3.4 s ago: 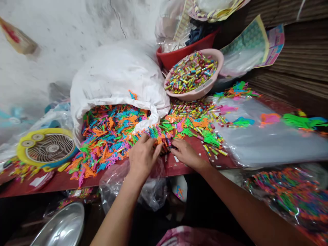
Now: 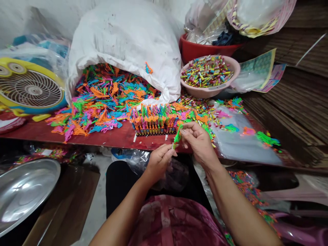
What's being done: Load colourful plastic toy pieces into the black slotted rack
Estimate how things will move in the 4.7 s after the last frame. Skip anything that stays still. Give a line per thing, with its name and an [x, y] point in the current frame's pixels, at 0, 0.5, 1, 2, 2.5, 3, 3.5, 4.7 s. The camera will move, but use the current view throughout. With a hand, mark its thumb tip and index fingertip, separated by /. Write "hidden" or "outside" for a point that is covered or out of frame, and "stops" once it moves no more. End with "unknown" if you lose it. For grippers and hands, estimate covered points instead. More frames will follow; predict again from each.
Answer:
green plastic toy gun: [177, 136] [179, 140] [178, 141] [185, 144] [186, 145] [186, 144] [186, 144] [178, 139]
left hand: [174, 150]/[178, 155] [175, 153]/[182, 152] [174, 155]/[180, 155] [174, 152]/[177, 153] [176, 153]/[179, 157] [176, 152]/[178, 159] [178, 155]/[181, 158] [173, 150]/[173, 147]
right hand: [181, 131]/[182, 129] [178, 135]/[176, 134] [177, 137]/[176, 138] [185, 138]/[183, 133] [186, 141]/[185, 135] [187, 143]/[186, 136] [187, 143]/[186, 138] [178, 144]/[179, 146]

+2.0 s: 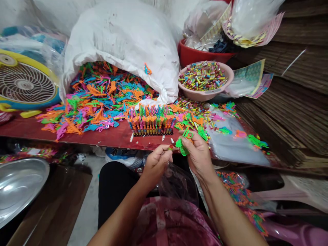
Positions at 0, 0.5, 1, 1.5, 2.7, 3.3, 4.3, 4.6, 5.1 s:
green plastic toy gun: [182, 143] [183, 145] [184, 144] [183, 144] [175, 139] [169, 132] [164, 116] stops
orange plastic toy gun: hidden hidden hidden hidden [180, 135] [173, 128] [166, 113] stops
left hand: [172, 151]/[174, 152] [174, 153]/[176, 156] [174, 152]/[175, 159] [175, 154]/[178, 158] [171, 150]/[170, 147] [168, 141]/[168, 139] [160, 121]/[160, 120] stops
right hand: [182, 137]/[181, 133] [184, 141]/[183, 135] [185, 143]/[184, 136] [185, 143]/[184, 138] [175, 144]/[176, 146] [174, 135]/[173, 136] [170, 116]/[169, 118] stops

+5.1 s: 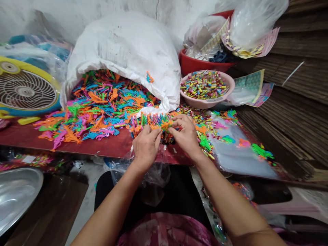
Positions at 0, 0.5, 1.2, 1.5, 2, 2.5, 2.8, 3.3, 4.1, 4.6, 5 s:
black slotted rack with colourful toys: [155, 133] [155, 133] [155, 133] [155, 133] [155, 133] [155, 133] [168, 132] [169, 131] [169, 130] [159, 132] [154, 133]
left hand: [161, 133]/[161, 132] [160, 133]/[160, 132] [160, 133]/[160, 131] [160, 133]/[160, 130] [161, 133]/[160, 130] [170, 132]/[169, 127] [169, 130]/[168, 127] [168, 129]/[166, 127] [170, 129]/[169, 125] [166, 142]/[162, 142] [157, 145]/[154, 144]
right hand: [171, 128]/[172, 130] [169, 130]/[170, 134] [170, 134]/[171, 138] [169, 133]/[170, 137] [169, 134]/[169, 139] [167, 132]/[166, 133] [181, 133]/[177, 127] [172, 140]/[171, 140] [171, 142]/[171, 141] [169, 143]/[170, 144] [162, 150]/[164, 151]

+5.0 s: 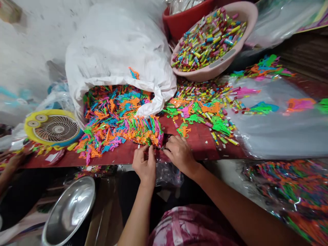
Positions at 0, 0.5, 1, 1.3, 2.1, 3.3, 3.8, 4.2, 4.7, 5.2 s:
left hand: [152, 148]/[150, 147] [151, 147]/[151, 148] [152, 148]/[151, 147] [164, 149]/[158, 151] [160, 152]/[161, 147] [161, 149]/[162, 146] [162, 148]/[161, 146] [161, 147]/[162, 147] [155, 148]/[150, 147] [150, 146]/[144, 140]
right hand: [164, 149]/[167, 150] [165, 150]/[166, 150] [165, 150]/[166, 151] [173, 149]/[168, 149] [162, 145]/[163, 148] [191, 118]/[193, 112] [160, 142]/[161, 145] [161, 143]/[161, 146] [160, 147]/[161, 150] [156, 148]/[160, 151]

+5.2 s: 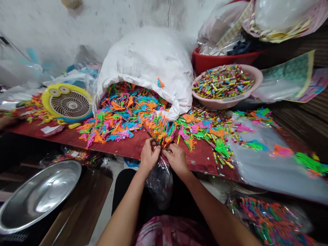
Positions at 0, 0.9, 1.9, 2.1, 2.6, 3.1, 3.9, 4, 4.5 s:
black slotted rack with colourful toys: [158, 133] [156, 134] [160, 136] [153, 133] [158, 133] [161, 134] [159, 133] [161, 136] [155, 141]
orange toy gun with foil tube: [168, 139] [168, 142] hidden hidden hidden hidden [180, 114] [186, 120] hidden
left hand: [160, 147]/[155, 140] [161, 147]/[158, 146] [161, 150]/[160, 150] unknown
right hand: [164, 150]/[166, 154] [163, 150]/[162, 150] [163, 150]/[163, 151] [157, 152]/[159, 150] unknown

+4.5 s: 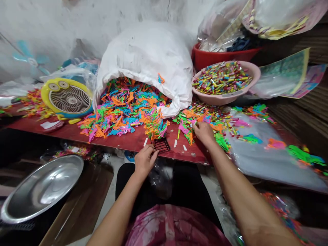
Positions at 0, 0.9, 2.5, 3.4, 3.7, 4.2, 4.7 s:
black slotted rack with colourful toys: [157, 135] [166, 130] [167, 131] [176, 133] [176, 133] [168, 133] [168, 133]
green toy gun with foil tube: hidden hidden hidden hidden [198, 129] [174, 131] [174, 130]
left hand: [158, 151]/[157, 153] [178, 150]/[180, 145] [182, 131]/[181, 116] [173, 133]/[182, 116] [173, 133]/[182, 116] [170, 134]/[176, 117] [168, 133]/[175, 117]
right hand: [194, 125]/[195, 129] [181, 141]/[178, 138] [181, 133]/[180, 134] [207, 127]/[206, 130] [195, 131]/[192, 131] [171, 140]/[172, 143] [171, 140]/[173, 143]

